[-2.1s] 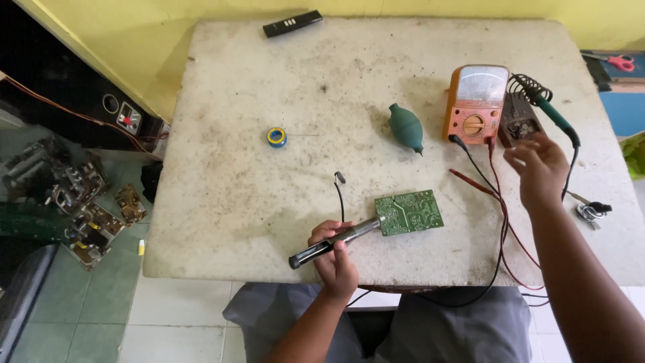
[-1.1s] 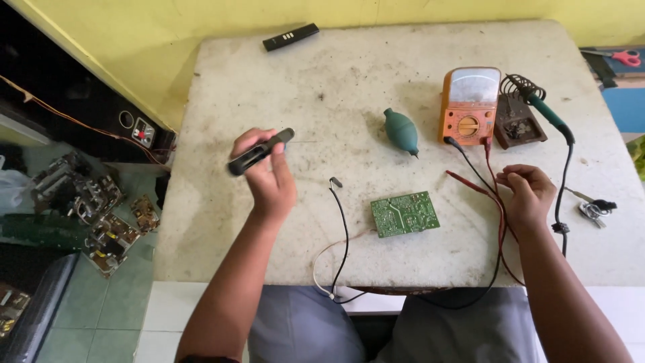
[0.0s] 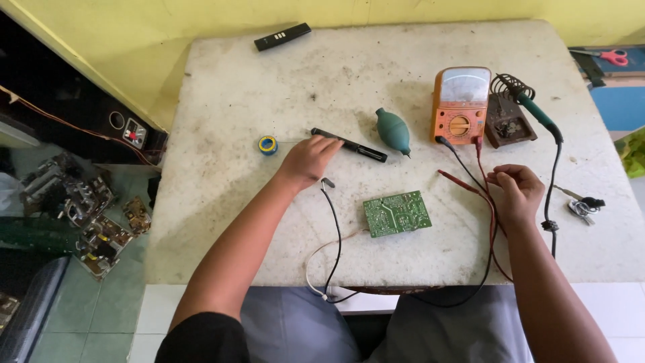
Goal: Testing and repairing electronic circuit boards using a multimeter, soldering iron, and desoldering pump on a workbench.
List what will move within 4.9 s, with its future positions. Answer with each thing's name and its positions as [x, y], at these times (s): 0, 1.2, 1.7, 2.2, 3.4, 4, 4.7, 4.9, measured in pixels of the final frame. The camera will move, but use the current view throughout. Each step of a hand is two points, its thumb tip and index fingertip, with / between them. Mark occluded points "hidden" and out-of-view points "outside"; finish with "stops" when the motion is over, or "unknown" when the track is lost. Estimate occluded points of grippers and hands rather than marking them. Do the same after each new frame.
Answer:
black multimeter probe: [328, 184] [338, 208] [328, 209] [337, 211] stops
red multimeter probe: [457, 180] [458, 181] [461, 189] [438, 206] [422, 209] stops
left hand: [321, 154]/[340, 142] [355, 206]/[352, 204] [340, 206]/[337, 204] [352, 210]/[351, 204] [356, 214]/[355, 208] stops
right hand: [501, 175]/[496, 171] [464, 183]/[463, 177] [492, 198]/[482, 198] [438, 209]/[450, 208] [424, 210]/[431, 208] stops

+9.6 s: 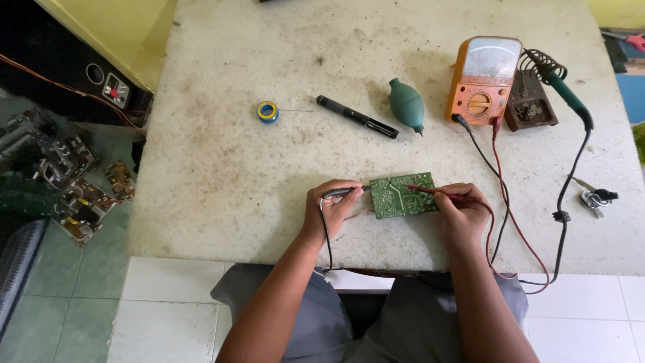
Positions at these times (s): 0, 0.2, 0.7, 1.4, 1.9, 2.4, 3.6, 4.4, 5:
red multimeter probe: [432, 192] [433, 192] [433, 191] [445, 188] [444, 189] [446, 189] stops
right hand: [437, 194]/[445, 194] [437, 195]/[445, 194] [437, 194]/[444, 193] [450, 191]/[457, 192] [450, 193]/[456, 192] [450, 193]/[457, 192] [456, 192]/[462, 193] stops

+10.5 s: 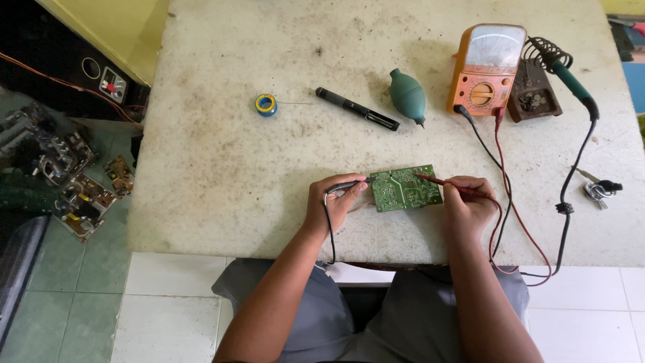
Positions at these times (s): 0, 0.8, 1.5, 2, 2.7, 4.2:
red multimeter probe: [443, 183] [442, 182] [445, 182] [424, 192] stops
right hand: [448, 185]/[454, 186] [447, 184]/[453, 185] [452, 185]/[457, 186] [425, 195]/[435, 194] stops

